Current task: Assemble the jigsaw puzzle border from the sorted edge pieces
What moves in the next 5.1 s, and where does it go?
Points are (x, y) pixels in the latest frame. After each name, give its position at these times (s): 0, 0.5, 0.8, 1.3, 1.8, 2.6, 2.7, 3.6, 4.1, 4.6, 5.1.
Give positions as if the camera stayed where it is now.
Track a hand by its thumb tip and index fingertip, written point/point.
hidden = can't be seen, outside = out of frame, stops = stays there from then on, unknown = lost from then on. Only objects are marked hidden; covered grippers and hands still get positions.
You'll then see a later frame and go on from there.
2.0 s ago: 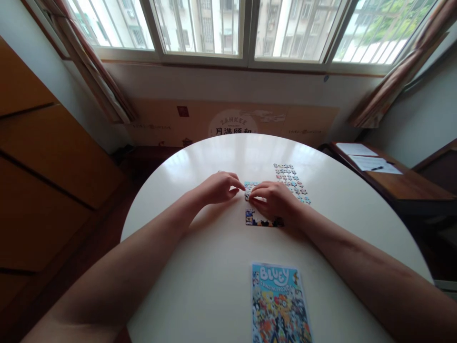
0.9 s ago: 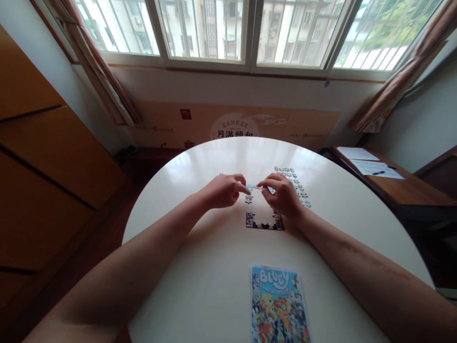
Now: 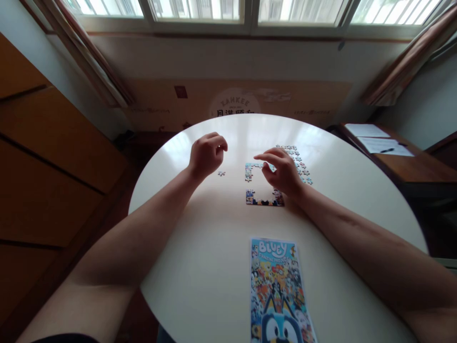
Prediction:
blue and purple jigsaw edge piece: (221, 173) (221, 173) (221, 173) (221, 173) (221, 176) (227, 166) (229, 165) (250, 174) (248, 181) (246, 187) (245, 188)
left hand: (217, 150)/(226, 154) (200, 148)/(207, 147) (210, 157)/(217, 159) (217, 176)/(221, 175) (219, 178)/(220, 177) (227, 168)/(227, 166) (228, 167)/(229, 165) (252, 176)/(245, 173) (250, 185)/(246, 181) (238, 186)/(236, 186) (242, 190)/(238, 189)
right hand: (267, 165)/(254, 161) (268, 165)/(254, 166) (266, 165)/(255, 169) (265, 166)/(255, 173) (265, 165)/(256, 172) (272, 170)/(262, 177) (271, 172)/(261, 178) (255, 178)/(253, 174) (252, 186)/(249, 188) (251, 190)/(249, 191) (250, 190)/(247, 191)

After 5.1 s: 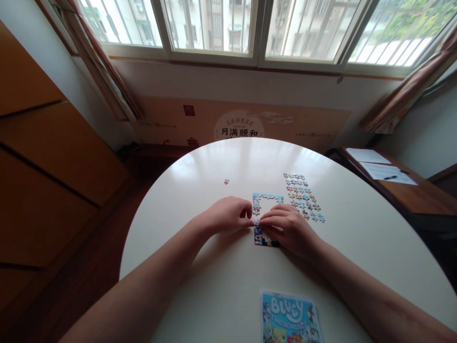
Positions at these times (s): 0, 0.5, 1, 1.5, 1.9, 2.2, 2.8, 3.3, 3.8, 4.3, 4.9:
reddish multicolored jigsaw edge piece: (226, 181) (226, 181) (226, 181) (226, 181) (226, 181) (226, 181) (221, 190) (230, 201) (262, 210) (259, 211) (252, 216)
left hand: (253, 225)/(248, 223) (255, 225)/(247, 223) (254, 223)/(247, 221) (255, 222)/(247, 222) (243, 205)/(240, 209) (220, 187)/(217, 175) (219, 196)/(221, 195) (229, 207)/(231, 204) (261, 207)/(260, 206) (254, 210)/(257, 208) (248, 213)/(250, 213)
right hand: (262, 227)/(258, 228) (262, 227)/(259, 229) (263, 228)/(259, 228) (266, 226)/(260, 226) (280, 212)/(272, 211) (286, 215)/(278, 213) (279, 220)/(270, 220) (277, 218)/(269, 218) (266, 220)/(263, 217) (268, 217)/(263, 219) (271, 215)/(263, 216)

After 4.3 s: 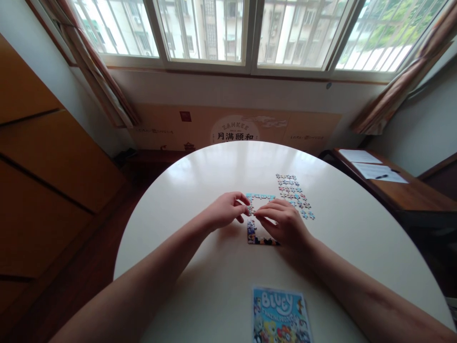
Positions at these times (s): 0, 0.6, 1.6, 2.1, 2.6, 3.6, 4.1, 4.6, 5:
reddish multicolored jigsaw edge piece: (251, 211) (244, 216) (243, 216) (242, 215) (252, 202) (253, 212) (254, 212) (273, 190) (256, 209)
left hand: (246, 209)/(249, 208) (241, 213)/(243, 213) (241, 216)/(240, 215) (240, 218)/(240, 216) (251, 205)/(251, 202) (254, 214)/(252, 213) (251, 215)/(251, 211) (234, 197)/(237, 194) (243, 204)/(245, 194)
right hand: (259, 216)/(254, 218) (262, 214)/(255, 215) (272, 217)/(264, 224) (271, 218)/(263, 225) (264, 214)/(255, 214) (255, 219)/(252, 218) (259, 215)/(256, 218) (281, 198)/(277, 199) (264, 209)/(260, 211)

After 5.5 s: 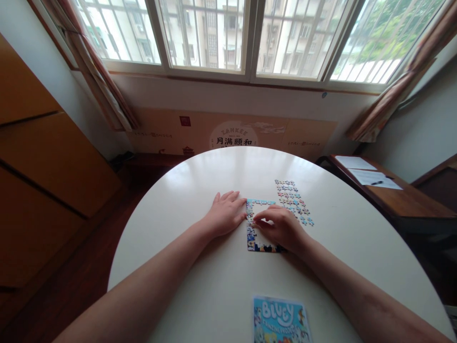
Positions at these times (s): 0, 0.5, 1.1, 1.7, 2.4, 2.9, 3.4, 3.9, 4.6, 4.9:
right hand: (255, 222)/(255, 223) (256, 222)/(251, 216) (256, 222)/(252, 225) (255, 223)/(251, 225) (255, 225)/(252, 225) (250, 246)/(249, 238) (250, 254)/(249, 239) (252, 249)/(251, 235) (260, 230)/(257, 232) (259, 231)/(256, 234)

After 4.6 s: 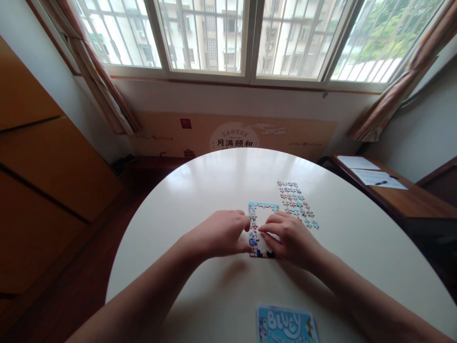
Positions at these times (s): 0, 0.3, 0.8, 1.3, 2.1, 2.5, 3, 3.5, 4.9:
left hand: (251, 249)/(246, 238) (254, 259)/(247, 239) (254, 257)/(247, 241) (255, 256)/(248, 241) (255, 255)/(248, 241) (256, 255)/(250, 239) (255, 252)/(248, 238) (251, 238)/(254, 231) (255, 224)/(256, 205)
right hand: (264, 234)/(260, 236) (263, 235)/(259, 238) (263, 234)/(258, 235) (263, 234)/(258, 236) (260, 234)/(256, 235) (260, 230)/(253, 229) (260, 230)/(255, 233) (260, 230)/(253, 231) (288, 214)/(280, 212)

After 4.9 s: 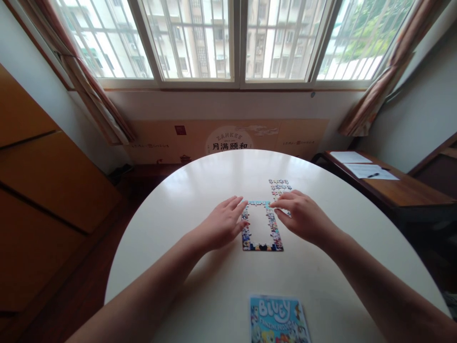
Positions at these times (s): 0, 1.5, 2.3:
left hand: (247, 221)/(248, 204) (257, 228)/(249, 208) (243, 217)/(241, 203)
right hand: (277, 210)/(270, 209) (265, 223)/(265, 203) (265, 223)/(264, 206)

